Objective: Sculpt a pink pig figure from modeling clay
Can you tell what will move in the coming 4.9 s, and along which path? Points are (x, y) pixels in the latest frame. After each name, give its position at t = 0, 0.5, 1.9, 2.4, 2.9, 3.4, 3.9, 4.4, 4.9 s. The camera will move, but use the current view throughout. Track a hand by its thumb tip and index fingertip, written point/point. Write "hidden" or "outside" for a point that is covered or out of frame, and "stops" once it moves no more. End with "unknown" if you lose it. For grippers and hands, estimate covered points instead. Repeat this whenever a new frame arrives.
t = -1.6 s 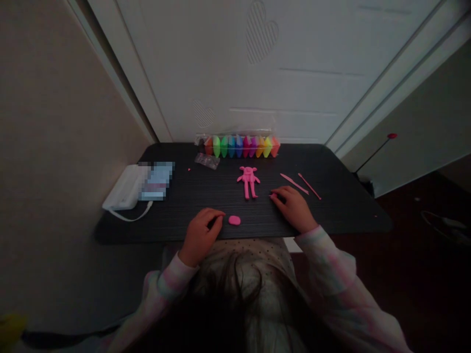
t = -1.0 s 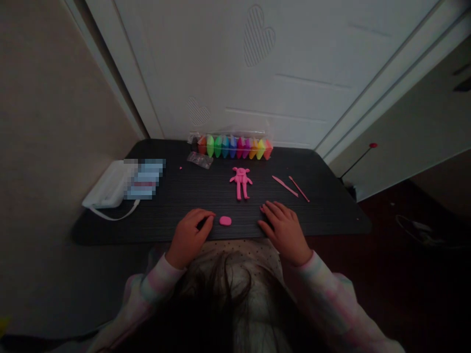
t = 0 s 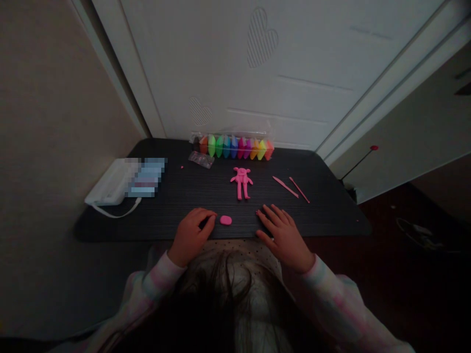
right hand: (258, 232)/(257, 213) (262, 229)/(259, 213) (260, 229)/(255, 209) (263, 225)/(259, 207) (261, 225)/(259, 206) (261, 226)/(260, 206) (261, 227)/(260, 207) (261, 226)/(260, 206) (263, 223)/(262, 204)

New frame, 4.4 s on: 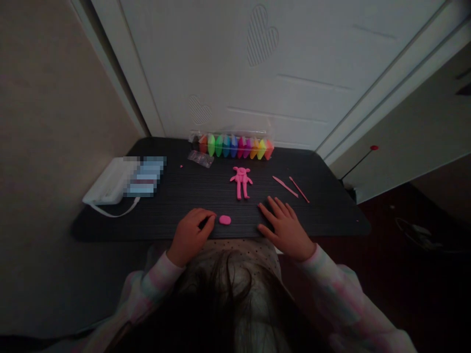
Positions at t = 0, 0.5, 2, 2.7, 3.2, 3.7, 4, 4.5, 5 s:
small pink clay strip (bag handle): hidden (260, 203) (225, 206) stops
left hand: (214, 218)/(216, 219) (214, 219)/(216, 219) (218, 203)/(225, 202) (219, 205)/(223, 203) (216, 202)/(221, 202) (222, 210)/(223, 204) stops
right hand: (259, 226)/(259, 206) (262, 223)/(261, 204) (232, 211)/(230, 209) stops

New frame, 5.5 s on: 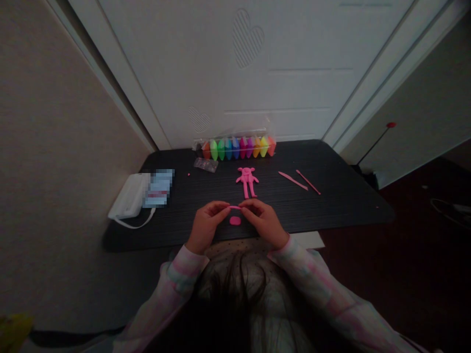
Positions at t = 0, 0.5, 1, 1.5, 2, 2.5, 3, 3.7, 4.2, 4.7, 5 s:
left hand: (231, 209)/(230, 206) (231, 208)/(232, 207) (234, 209)/(235, 208) (237, 222)/(232, 217) (237, 218)/(236, 215) stops

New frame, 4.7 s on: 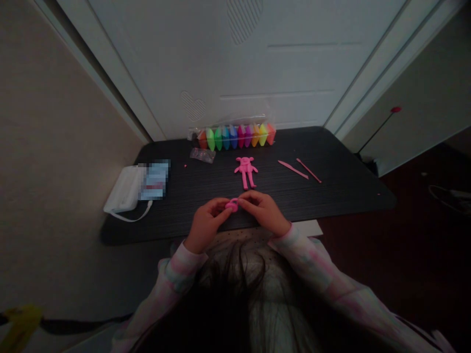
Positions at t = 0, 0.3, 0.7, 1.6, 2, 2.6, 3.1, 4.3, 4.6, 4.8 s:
right hand: (238, 202)/(237, 204) (239, 202)/(236, 203) (237, 202)/(235, 204) (236, 206)/(234, 207) (236, 205)/(234, 207) (235, 204)/(233, 207) (235, 207)/(234, 208) (235, 211)/(230, 207) stops

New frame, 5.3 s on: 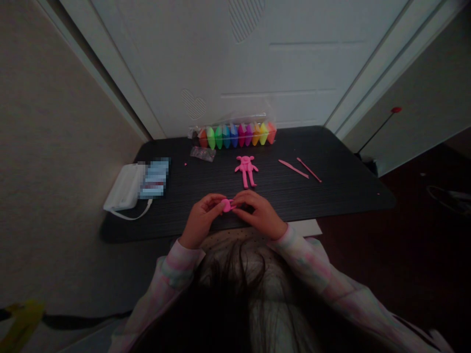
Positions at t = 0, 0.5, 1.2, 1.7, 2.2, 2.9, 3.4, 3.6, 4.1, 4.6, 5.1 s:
oval pink clay piece (bag body): (226, 206) (227, 207) (229, 207) (229, 207) (231, 208) (229, 205) (230, 202) (231, 202) (233, 204) (234, 200) (236, 200)
right hand: (235, 211)/(231, 207) (234, 212)/(231, 210) (235, 205)/(233, 203) (235, 206)/(232, 203) (235, 205)/(234, 205) (237, 201)/(233, 196) (238, 201)/(235, 201) (236, 203)/(235, 200) (235, 204)/(235, 199) (236, 203)/(233, 203) (238, 201)/(233, 201)

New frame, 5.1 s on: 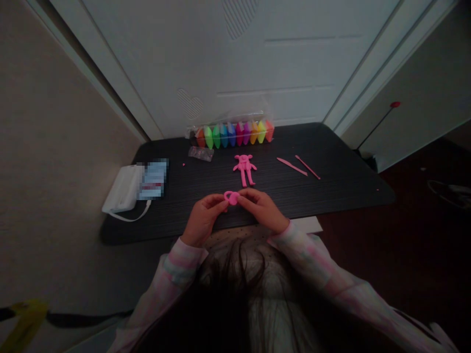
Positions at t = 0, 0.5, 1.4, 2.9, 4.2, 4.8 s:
small pink clay strip (bag handle): (227, 193) (227, 197) (229, 195) (224, 163) stops
oval pink clay piece (bag body): (234, 199) (233, 201) (233, 200) (224, 171) stops
pink clay pig figure: (244, 168) (244, 168) (244, 168) (233, 155) stops
left hand: (229, 203)/(229, 198) (229, 200)/(229, 198) (229, 200)/(227, 193) (223, 165)/(223, 166) (225, 166)/(225, 165) (224, 167)/(224, 161)
right hand: (236, 199)/(232, 199) (234, 202)/(231, 200) (234, 200)/(231, 197) (232, 160)/(236, 150) (231, 162)/(238, 154) (232, 163)/(240, 155)

